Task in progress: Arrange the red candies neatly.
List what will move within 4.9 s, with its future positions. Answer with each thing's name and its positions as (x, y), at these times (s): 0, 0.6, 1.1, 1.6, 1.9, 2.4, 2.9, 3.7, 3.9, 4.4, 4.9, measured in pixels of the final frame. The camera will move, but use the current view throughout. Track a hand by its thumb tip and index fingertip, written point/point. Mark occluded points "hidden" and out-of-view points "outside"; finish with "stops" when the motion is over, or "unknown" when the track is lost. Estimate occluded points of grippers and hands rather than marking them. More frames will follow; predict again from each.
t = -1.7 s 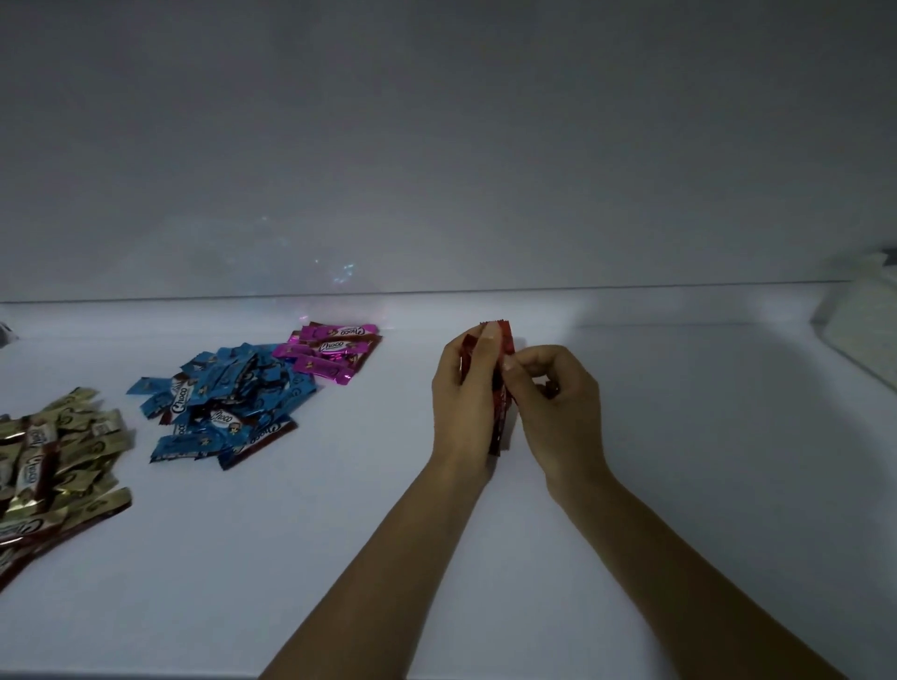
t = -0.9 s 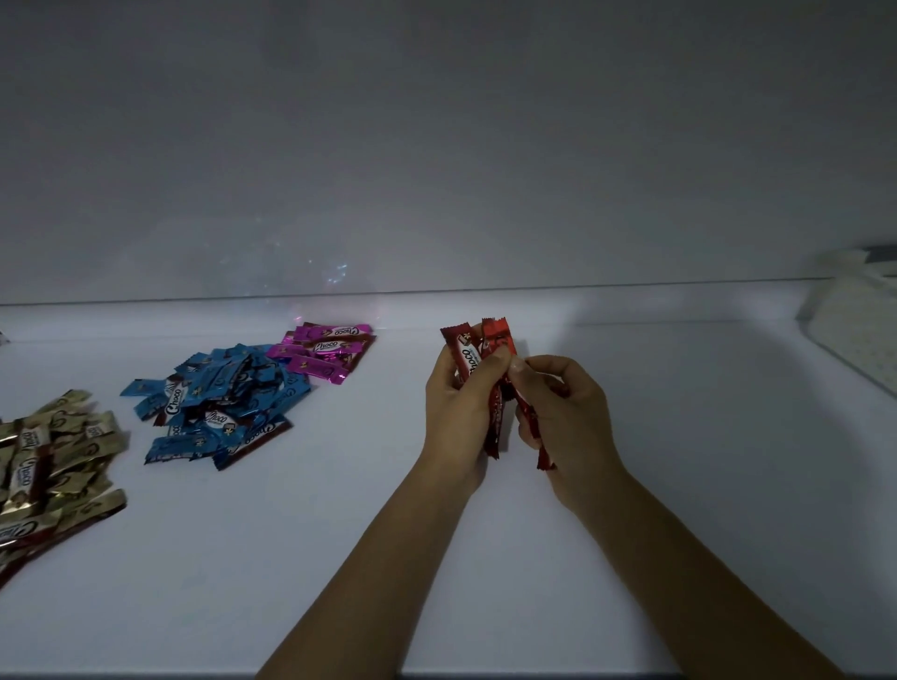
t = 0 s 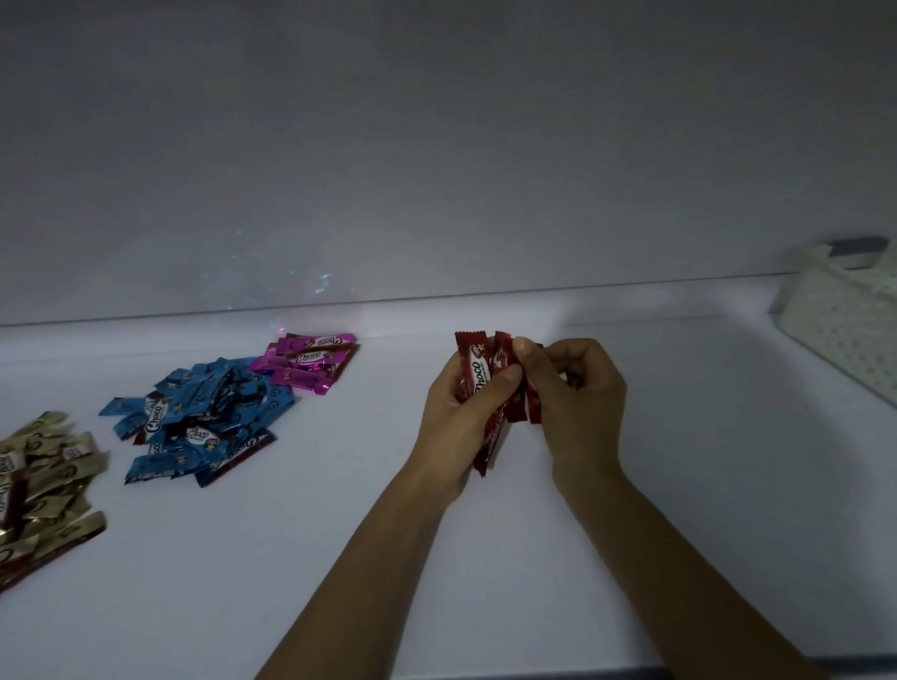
red Choco candy: (572, 380) (553, 441) (582, 442) (592, 427) (592, 428) (580, 435) (615, 337) (628, 325) stops
red Choco candy: hidden hidden hidden hidden hidden hidden hidden (530, 377) (541, 376) (579, 377) (569, 350)
left hand: (525, 367)/(515, 347) (499, 368)/(492, 344) (507, 370)/(498, 348) (513, 367)/(505, 348) (516, 371)/(511, 350) (517, 373)/(507, 347) (516, 374)/(509, 350) (539, 383)/(520, 353) (536, 388)/(525, 351) (515, 376)/(522, 351) (517, 378)/(524, 351)
right hand: (526, 340)/(538, 353) (569, 331)/(526, 339) (595, 339)/(582, 346) (599, 399)/(596, 409) (618, 413)/(608, 402) (603, 416)/(600, 417) (609, 345)/(622, 345) (539, 365)/(534, 372) (543, 363)/(542, 374) (580, 365)/(562, 359) (573, 369)/(562, 342)

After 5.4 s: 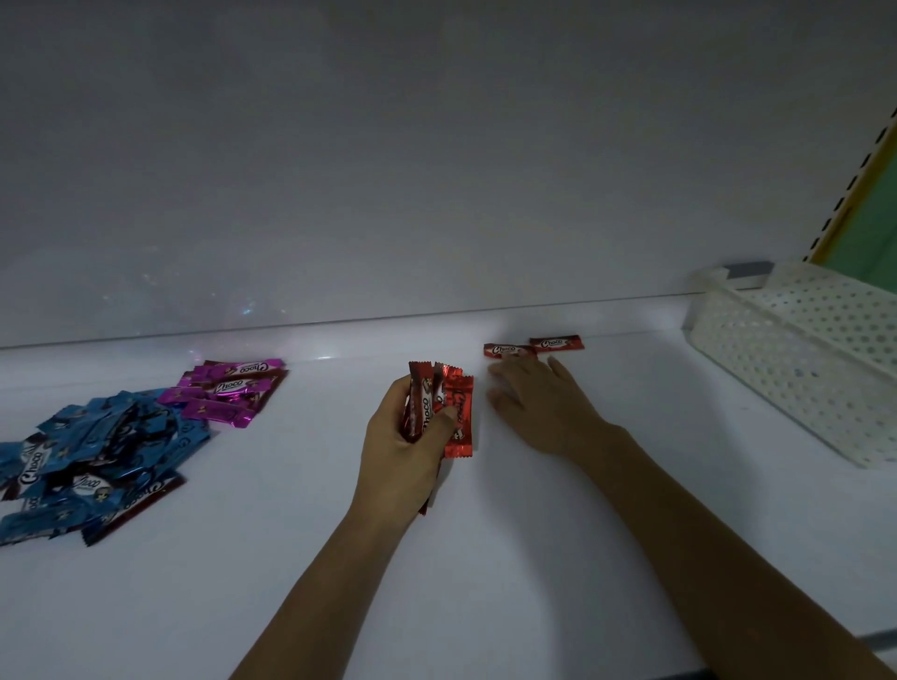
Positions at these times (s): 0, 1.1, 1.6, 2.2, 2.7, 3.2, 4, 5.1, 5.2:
bunch of red candies: (439, 408) (421, 397) (421, 396) (423, 397) (424, 399) (432, 414) (436, 410) stops
red Choco candy: hidden (526, 397) (532, 394) (514, 365) stops
red Choco candy: hidden hidden hidden hidden hidden (457, 392) (546, 404) (562, 358) (562, 357)
left hand: (448, 402)/(452, 375) (443, 397)/(444, 385) (444, 396)/(442, 380) (444, 397)/(443, 385) (448, 402)/(445, 384) (470, 416)/(462, 379) (457, 415)/(450, 376) stops
right hand: (493, 388)/(492, 362) (512, 399)/(518, 398) (519, 401)/(520, 386) (509, 392)/(503, 366) (508, 373)/(503, 361) (474, 380)/(473, 380) (553, 381)/(556, 386) (579, 373)/(572, 356) (579, 372)/(570, 354)

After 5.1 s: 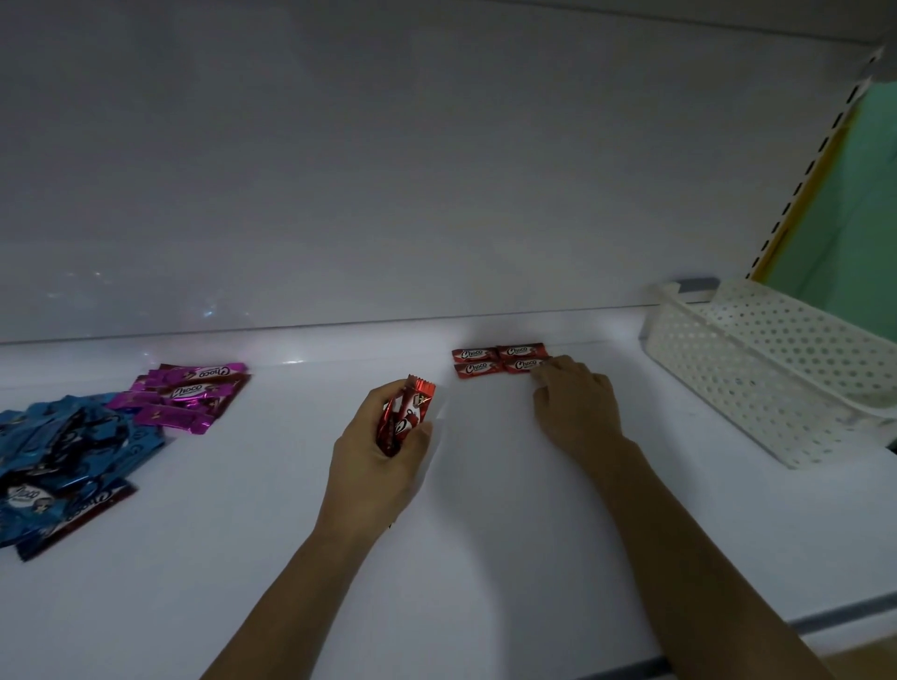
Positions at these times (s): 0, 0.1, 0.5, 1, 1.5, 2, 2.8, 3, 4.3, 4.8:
bunch of red candies: (404, 414) (403, 413) (393, 408) (394, 425) (395, 426) (391, 427) (392, 428) (391, 427) (367, 420) (340, 409)
red Choco candy: hidden hidden hidden (472, 373) (486, 405) (484, 383) stops
left hand: (422, 421)/(418, 383) (422, 421)/(417, 384) (416, 415)/(409, 374) (421, 414)/(420, 379) (423, 416)/(420, 380) (420, 416)/(416, 382) (420, 416)/(418, 382) (422, 413)/(417, 380) (371, 372)/(375, 365) (360, 384)/(349, 359)
right hand: (542, 379)/(536, 363) (542, 379)/(534, 361) (483, 367)/(484, 368) (476, 361)/(467, 358) (497, 384)/(515, 374) (492, 402)/(485, 388) (491, 403)/(481, 387) (484, 399)/(480, 395) (369, 440)/(372, 404) (389, 423)/(392, 431)

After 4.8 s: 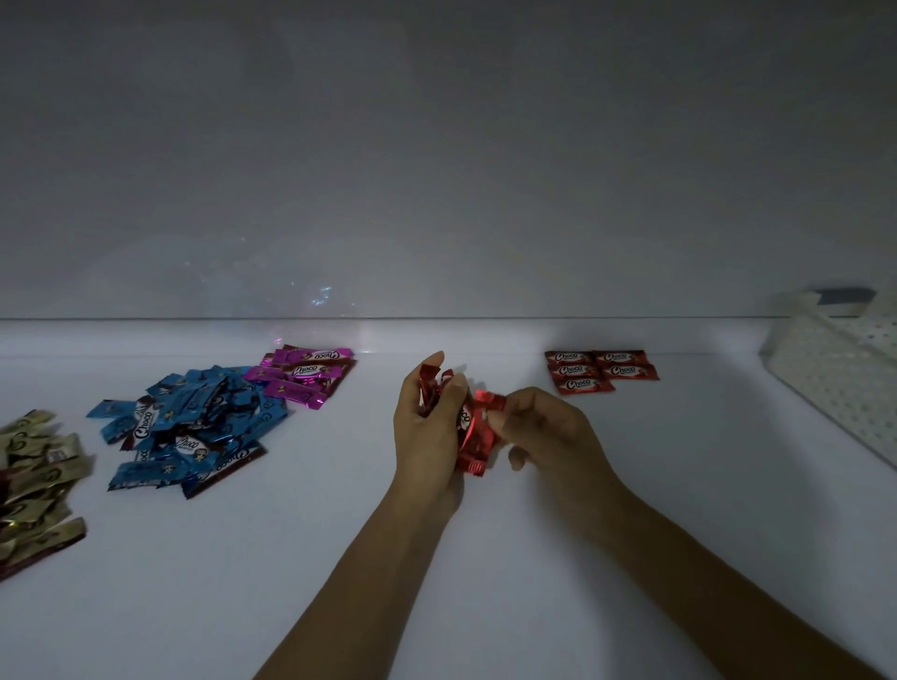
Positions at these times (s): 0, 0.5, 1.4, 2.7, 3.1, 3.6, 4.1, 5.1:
bunch of red candies: (442, 400) (435, 423) (463, 403) (507, 423) (506, 423) (502, 419) (458, 417) (477, 408)
red Choco candy: (479, 432) (502, 442) (566, 388) (627, 374) (628, 383) stops
left hand: (462, 378)/(452, 353) (435, 373)/(440, 370) (483, 389)/(478, 362) (537, 413)/(533, 381) (534, 416)/(529, 380) (530, 409)/(525, 379) (465, 372)/(462, 362) (504, 393)/(493, 367)
right hand: (490, 418)/(494, 426) (533, 398)/(537, 417) (562, 381)/(553, 377) (646, 358)/(656, 358) (650, 358)/(675, 353) (603, 385)/(590, 377) (451, 468)/(453, 419) (614, 406)/(617, 378)

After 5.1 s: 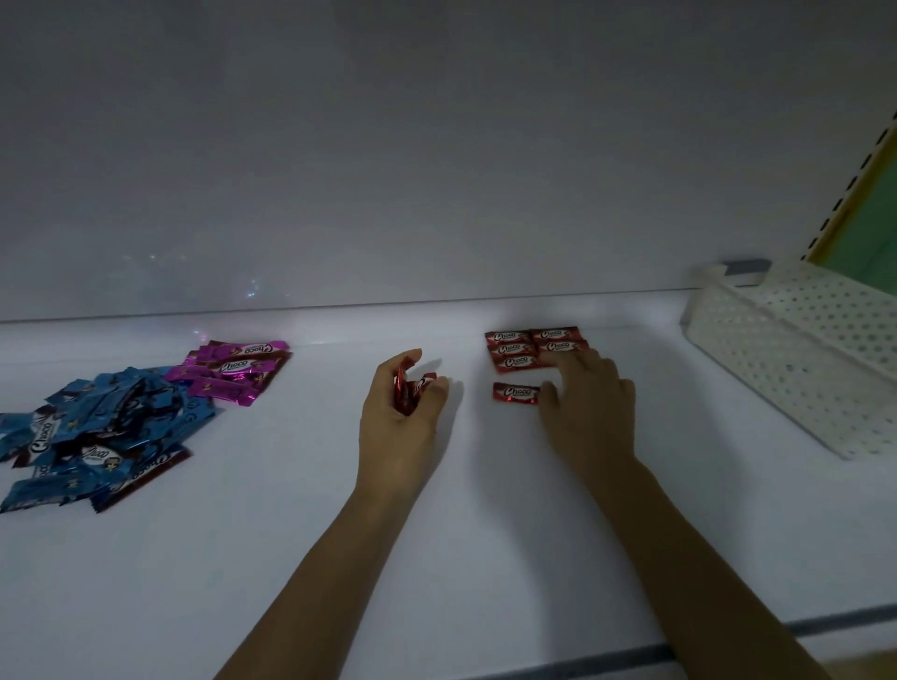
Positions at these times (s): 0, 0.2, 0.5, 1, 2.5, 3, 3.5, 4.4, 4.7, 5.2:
bunch of red candies: (412, 391) (419, 394) (421, 397) (418, 396) (441, 413) (433, 401) (451, 397) stops
red Choco candy: hidden hidden hidden hidden hidden hidden hidden (481, 385) (518, 366) (523, 407)
left hand: (439, 375)/(426, 349) (446, 378)/(433, 352) (448, 382)/(437, 356) (449, 379)/(447, 351) (474, 404)/(477, 377) (448, 395)/(453, 356) (479, 383)/(465, 387) (470, 398)/(458, 373) (466, 389)/(469, 395) (471, 394)/(467, 378)
right hand: (547, 380)/(549, 353) (510, 405)/(506, 389) (510, 398)/(511, 372) (485, 368)/(488, 371) (577, 348)/(583, 347) (588, 338)/(600, 335) (451, 415)/(449, 404) (511, 360)/(499, 350) (529, 355)/(527, 345) (522, 401)/(524, 381)

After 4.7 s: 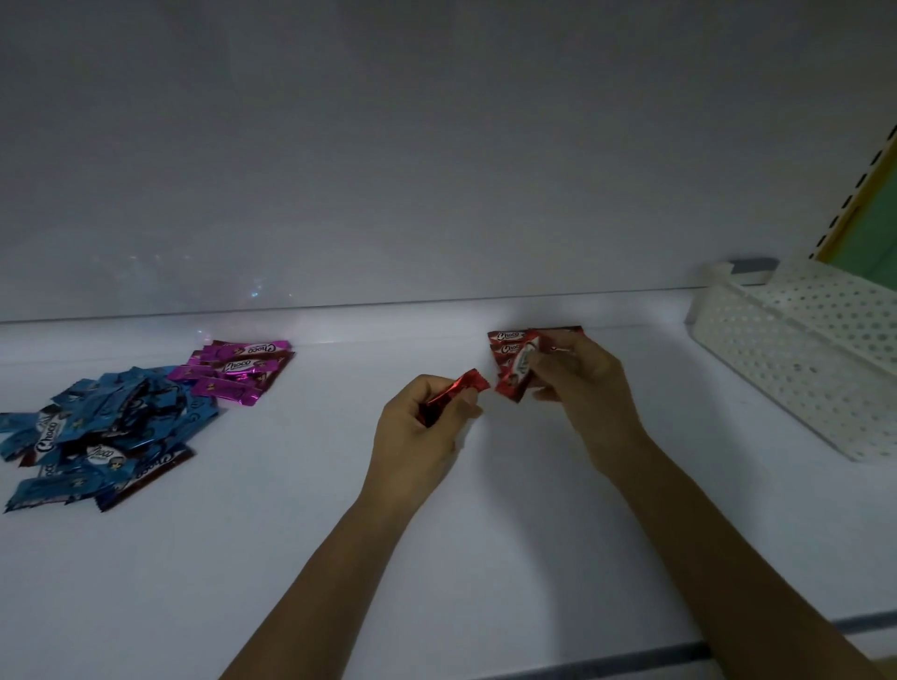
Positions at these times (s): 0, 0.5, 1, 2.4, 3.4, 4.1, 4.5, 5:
bunch of red candies: (453, 397) (450, 392) (464, 403) (435, 413) (445, 383) (440, 413) (437, 401) (475, 405)
red Choco candy: (521, 366) (527, 407) (528, 395) stops
red Choco candy: hidden hidden hidden (575, 385) (593, 387) (593, 387) hidden hidden
red Choco candy: hidden hidden hidden hidden (482, 382) (493, 380) (536, 405) (542, 411)
left hand: (469, 389)/(473, 395) (474, 394)/(470, 378) (479, 402)/(489, 391) (463, 393)/(476, 397) (460, 389)/(451, 357) (476, 399)/(474, 395) (449, 394)/(460, 365) (480, 411)/(469, 376)
right hand: (533, 355)/(531, 344) (526, 401)/(528, 380) (534, 361)/(529, 366) (595, 371)/(607, 369) (484, 378)/(488, 392) (497, 386)/(491, 388) (544, 385)/(550, 386) (540, 364)/(561, 369)

